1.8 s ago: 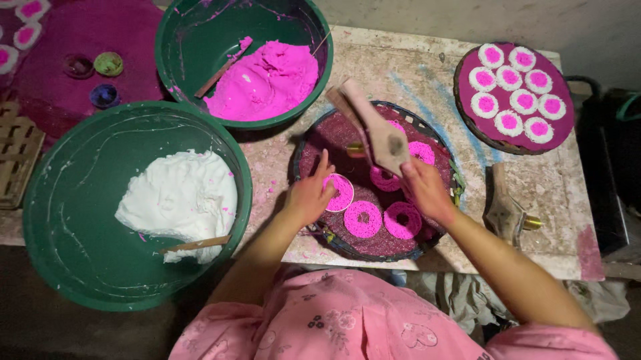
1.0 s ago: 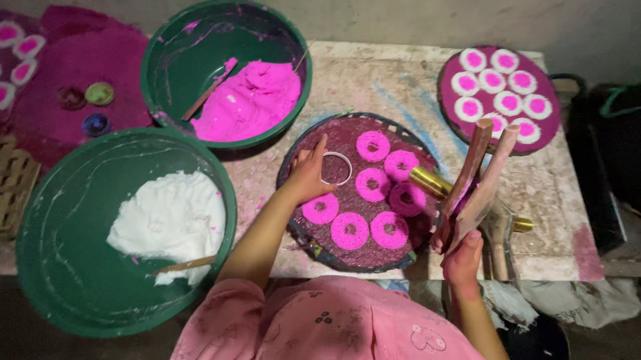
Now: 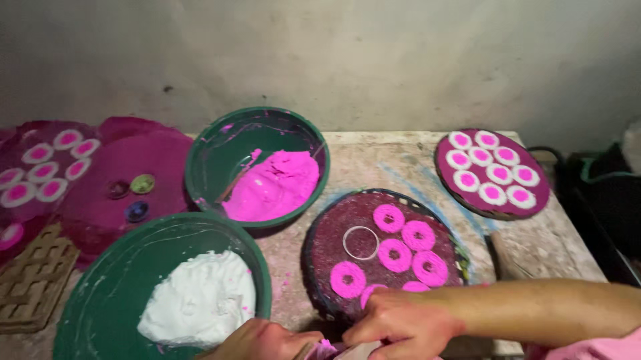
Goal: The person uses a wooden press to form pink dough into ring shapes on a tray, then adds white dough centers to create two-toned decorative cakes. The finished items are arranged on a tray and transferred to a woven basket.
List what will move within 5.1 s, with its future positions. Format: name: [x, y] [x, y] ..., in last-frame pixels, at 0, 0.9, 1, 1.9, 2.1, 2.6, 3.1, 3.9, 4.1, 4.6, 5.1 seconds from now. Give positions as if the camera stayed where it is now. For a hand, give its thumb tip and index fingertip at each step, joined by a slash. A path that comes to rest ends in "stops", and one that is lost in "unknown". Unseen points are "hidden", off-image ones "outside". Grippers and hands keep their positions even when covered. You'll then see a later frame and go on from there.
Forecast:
wooden dough press with brass nozzle: [343, 352] [199, 165] [195, 164] [155, 143] [148, 139] [159, 142] [151, 144] [219, 195] [201, 192] [223, 208] [219, 207]
wooden spatula coated in pink dough: [238, 176] hidden hidden [234, 163] [237, 165] [249, 160] [249, 185] [281, 171] [263, 182] [276, 207] [260, 212]
left hand: [310, 357]/[305, 356] [215, 185]/[213, 186] [206, 179]/[200, 174] [173, 144]/[175, 149] [168, 141]/[170, 142] [176, 146]/[176, 151] [170, 145]/[170, 152] [230, 206]/[217, 180] [217, 202]/[208, 188] [233, 222]/[224, 203] [238, 211]/[225, 186]
right hand: outside/[372, 352] [224, 142]/[215, 127] [215, 150]/[208, 134] [191, 149]/[188, 147] [188, 173]/[201, 173] [241, 152]/[243, 151] [234, 181]/[240, 182] [265, 165]/[258, 159] [255, 185]/[237, 179] [276, 214]/[257, 199] [242, 216]/[242, 211]

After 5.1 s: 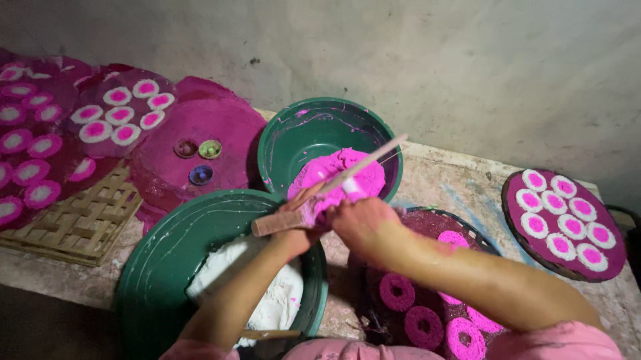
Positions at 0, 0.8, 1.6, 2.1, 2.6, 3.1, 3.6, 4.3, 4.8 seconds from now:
wooden dough press with brass nozzle: [312, 202] [321, 212] [297, 188] [299, 157] [267, 113] [410, 272] [491, 343] [627, 347] [593, 338]
wooden spatula coated in pink dough: [335, 212] [361, 213] [369, 200] [343, 175] [340, 169] [329, 183] stops
left hand: [331, 211]/[322, 182] [333, 229]/[331, 203] [315, 197]/[309, 176] [315, 170]/[306, 148] [283, 127]/[277, 126] [398, 289]/[391, 266] [476, 352]/[478, 331] [395, 275]/[395, 261] [439, 343]/[444, 317]
right hand: [349, 222]/[347, 216] [385, 226]/[369, 211] [388, 211]/[382, 201] [356, 196]/[345, 180] [345, 176]/[329, 171] [500, 284]/[467, 209] outside/[614, 355] outside/[583, 353] outside/[552, 347]

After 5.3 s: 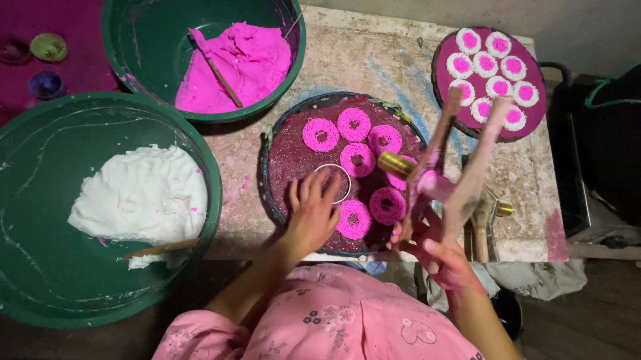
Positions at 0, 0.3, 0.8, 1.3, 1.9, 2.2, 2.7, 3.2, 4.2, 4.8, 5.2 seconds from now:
wooden dough press with brass nozzle: [443, 185] [362, 203] [334, 156] [339, 149] [339, 158] [388, 137] [440, 174] [454, 176] [375, 173] [308, 175] [319, 173]
thin white ring mold: [332, 184] [328, 182] [328, 182] [328, 182] [328, 182] [328, 182] [325, 170] [270, 105] [305, 196] stops
left hand: [341, 207]/[339, 181] [274, 134]/[328, 111] [254, 112]/[263, 111] [268, 104]/[278, 106] [273, 117]/[281, 116] [323, 130]/[330, 119] [329, 193]/[311, 135] [283, 131]/[241, 72] [278, 203]/[249, 182] [200, 138]/[231, 146] [223, 137]/[247, 149]
right hand: [433, 244]/[412, 204] [410, 213]/[375, 238] [363, 169]/[376, 196] [362, 166]/[375, 179] [367, 171]/[388, 197] [415, 159]/[417, 182] [474, 213]/[421, 198] [484, 221]/[432, 207] [408, 202]/[379, 213] [334, 180]/[356, 205] [338, 181]/[359, 193]

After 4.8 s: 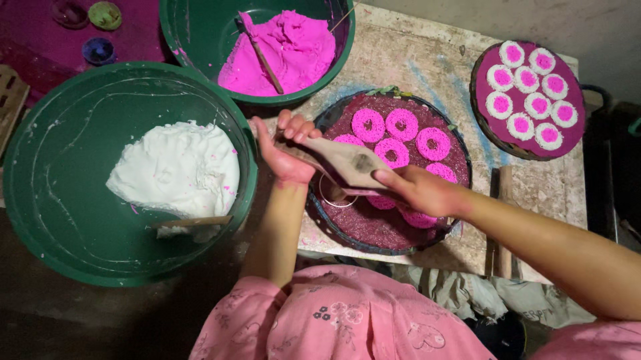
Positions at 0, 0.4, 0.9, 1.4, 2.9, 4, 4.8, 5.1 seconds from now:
wooden dough press with brass nozzle: [353, 166] [362, 166] [343, 170] [430, 137] [370, 299] outside outside outside
thin white ring mold: [339, 189] [339, 189] [339, 189] [340, 188] [360, 211] stops
wooden spatula coated in pink dough: [260, 54] [260, 54] [260, 54] [260, 54] [260, 54] [265, 19] outside [282, 2]
left hand: [252, 117]/[281, 129] [272, 119]/[294, 134] [252, 114]/[276, 134] [350, 193]/[327, 157] [339, 302]/[340, 284] [186, 16]/[195, 25] [171, 26]/[179, 30] [167, 3]/[174, 10]
right hand: [380, 173]/[393, 202] [382, 176]/[397, 191] [367, 178]/[376, 190] [463, 163]/[455, 186] [419, 330]/[420, 255] outside outside outside

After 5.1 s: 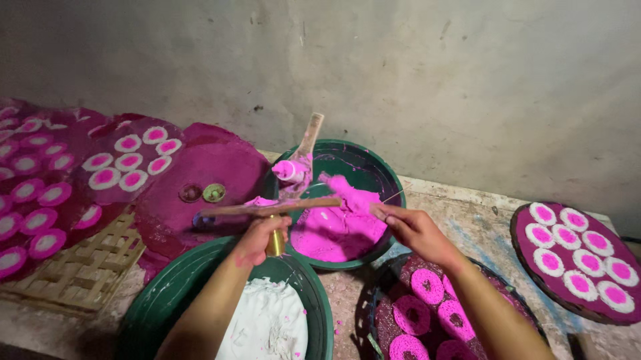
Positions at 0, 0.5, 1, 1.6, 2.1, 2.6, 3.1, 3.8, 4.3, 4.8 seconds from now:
wooden dough press with brass nozzle: [282, 195] [303, 213] [299, 210] [291, 204] [287, 200] [253, 177] [263, 180] [314, 227] [303, 195] [304, 194]
wooden spatula coated in pink dough: [361, 200] [365, 207] [374, 213] [368, 207] [363, 194] [331, 219] [365, 249] [371, 236] [342, 228] [347, 220]
left hand: [290, 219]/[293, 221] [302, 235]/[306, 230] [298, 233]/[299, 221] [291, 225]/[291, 228] [287, 218]/[295, 222] [273, 185]/[273, 183] [282, 187]/[281, 180] [329, 240]/[330, 224] [321, 202]/[316, 182] [312, 206]/[302, 178]
right hand: [385, 219]/[371, 205] [387, 221]/[371, 213] [400, 221]/[383, 219] [390, 220]/[381, 211] [378, 204]/[369, 190] [332, 219]/[327, 218] [368, 255]/[361, 251] [365, 249]/[354, 231] [351, 248]/[343, 228] [366, 229]/[358, 220]

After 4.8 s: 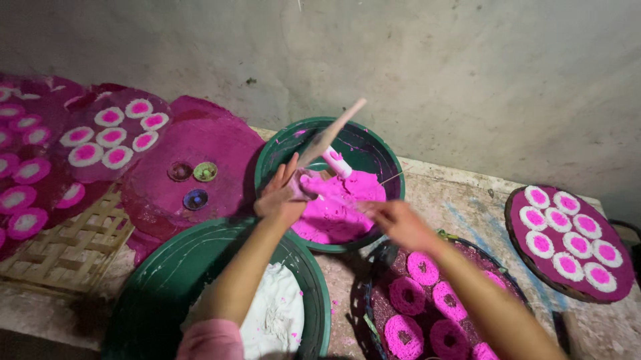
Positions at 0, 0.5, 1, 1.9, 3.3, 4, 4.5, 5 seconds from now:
wooden dough press with brass nozzle: [302, 175] [313, 208] [320, 205] [296, 158] outside outside outside outside
round dark tray with maroon mesh liner: [447, 308] [447, 308] [447, 308] [447, 308] [475, 351] stops
wooden spatula coated in pink dough: [346, 202] [373, 217] [362, 219] [342, 209] stops
left hand: [311, 188]/[301, 159] [325, 217]/[324, 193] [333, 227]/[330, 197] [304, 187]/[305, 187] outside/[396, 354] outside/[455, 321] [381, 341]/[390, 331] [377, 325]/[386, 321]
right hand: [368, 214]/[359, 204] [365, 228]/[358, 217] [348, 232]/[345, 223] [352, 191]/[349, 159] outside outside outside outside

